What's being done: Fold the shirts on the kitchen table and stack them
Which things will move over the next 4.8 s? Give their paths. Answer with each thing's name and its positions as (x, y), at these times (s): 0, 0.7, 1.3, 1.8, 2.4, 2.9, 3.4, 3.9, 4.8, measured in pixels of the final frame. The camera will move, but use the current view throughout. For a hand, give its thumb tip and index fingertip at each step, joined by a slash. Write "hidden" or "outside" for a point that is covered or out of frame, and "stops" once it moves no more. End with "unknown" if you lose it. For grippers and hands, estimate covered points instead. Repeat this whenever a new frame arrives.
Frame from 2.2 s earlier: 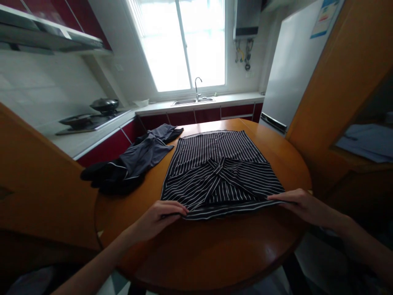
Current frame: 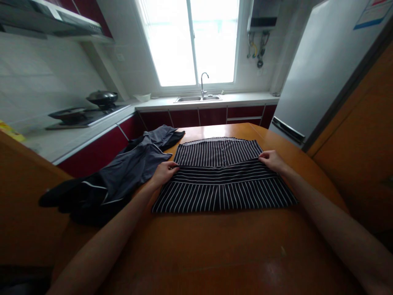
black and white striped shirt: (221, 175) (220, 171) (220, 171) (220, 171) (220, 171) (217, 196) (214, 196) (216, 196) (216, 191)
left hand: (180, 168)/(180, 168) (220, 180)/(224, 169) (183, 170)/(182, 163) (221, 192)/(222, 178) (165, 211)/(176, 200) (140, 237)/(156, 229) (178, 182)/(178, 181) (176, 180)/(176, 182) (177, 178)/(177, 178)
right hand: (258, 159)/(257, 160) (221, 176)/(220, 166) (254, 164)/(257, 159) (223, 186)/(220, 175) (272, 205)/(263, 195) (290, 226)/(289, 232) (254, 177)/(250, 175) (254, 180)/(255, 183) (253, 172)/(252, 174)

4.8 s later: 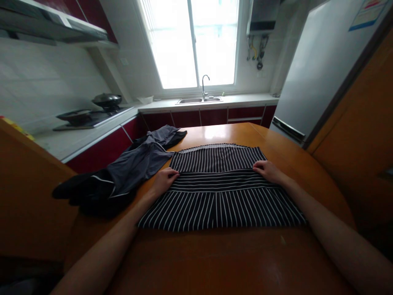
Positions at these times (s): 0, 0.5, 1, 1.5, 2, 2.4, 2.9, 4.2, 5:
left hand: (180, 174)/(180, 175) (198, 187)/(200, 173) (208, 194)/(206, 179) (175, 189)/(176, 177) (211, 222)/(213, 199) (210, 219)/(212, 198) stops
right hand: (253, 168)/(252, 170) (240, 179)/(236, 166) (229, 185)/(230, 173) (240, 179)/(241, 167) (214, 214)/(212, 193) (256, 206)/(259, 188) (295, 174)/(291, 164) (299, 203)/(299, 211) (313, 214)/(301, 203)

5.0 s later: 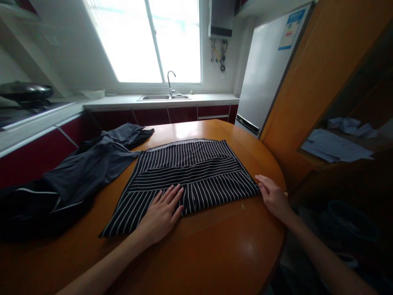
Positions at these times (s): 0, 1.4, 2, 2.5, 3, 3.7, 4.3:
left hand: (183, 207)/(185, 189) (182, 207)/(185, 189) (182, 207)/(185, 190) (183, 207)/(185, 189) (184, 206)/(186, 189) (194, 222)/(195, 194) (129, 245)/(127, 218)
right hand: (261, 184)/(255, 179) (256, 187)/(256, 184) (255, 190)/(252, 183) (256, 185)/(253, 183) (259, 183)/(254, 178) (196, 213)/(188, 194) (194, 215)/(188, 196)

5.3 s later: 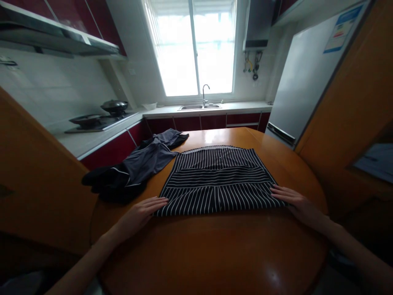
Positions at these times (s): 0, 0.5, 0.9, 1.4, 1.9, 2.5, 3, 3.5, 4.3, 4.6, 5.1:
black and white striped shirt: (218, 180) (218, 206) (216, 185) (213, 182) (215, 184) stops
right hand: (285, 203)/(270, 196) (312, 206)/(304, 203) (268, 151)/(268, 152) (252, 158)/(252, 158) (214, 175)/(215, 166) (257, 172)/(260, 164) (226, 169)/(229, 162) (247, 163)/(250, 158) (215, 189)/(214, 179) (217, 187)/(215, 176) (245, 189)/(242, 177)

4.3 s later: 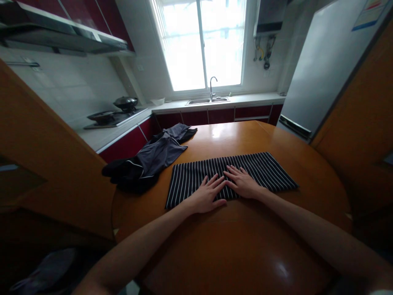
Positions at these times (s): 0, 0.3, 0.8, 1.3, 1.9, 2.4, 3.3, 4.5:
black and white striped shirt: (226, 175) (226, 175) (226, 175) (226, 175) (226, 175) (226, 178) (240, 179) (230, 174)
left hand: (227, 203)/(229, 181) (226, 204)/(231, 183) (200, 203)/(209, 189) (184, 166)/(181, 163) (174, 211)/(184, 196) (168, 200)/(185, 192) (160, 152)/(160, 152) (229, 169)/(228, 160)
right hand: (225, 182)/(223, 172) (227, 180)/(225, 170) (256, 183)/(253, 171) (264, 157)/(265, 152) (287, 190)/(276, 179) (290, 183)/(277, 179) (319, 139)/(317, 139) (230, 166)/(230, 158)

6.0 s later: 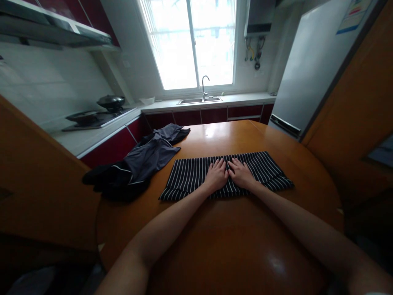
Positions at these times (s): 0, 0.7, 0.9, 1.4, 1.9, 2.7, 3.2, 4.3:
right hand: (229, 170)/(228, 162) (242, 161)/(245, 156) (249, 158)/(253, 154) (253, 158)/(256, 154) (252, 158)/(256, 154) (234, 166)/(235, 158) (244, 161)/(248, 155) (245, 161)/(247, 157)

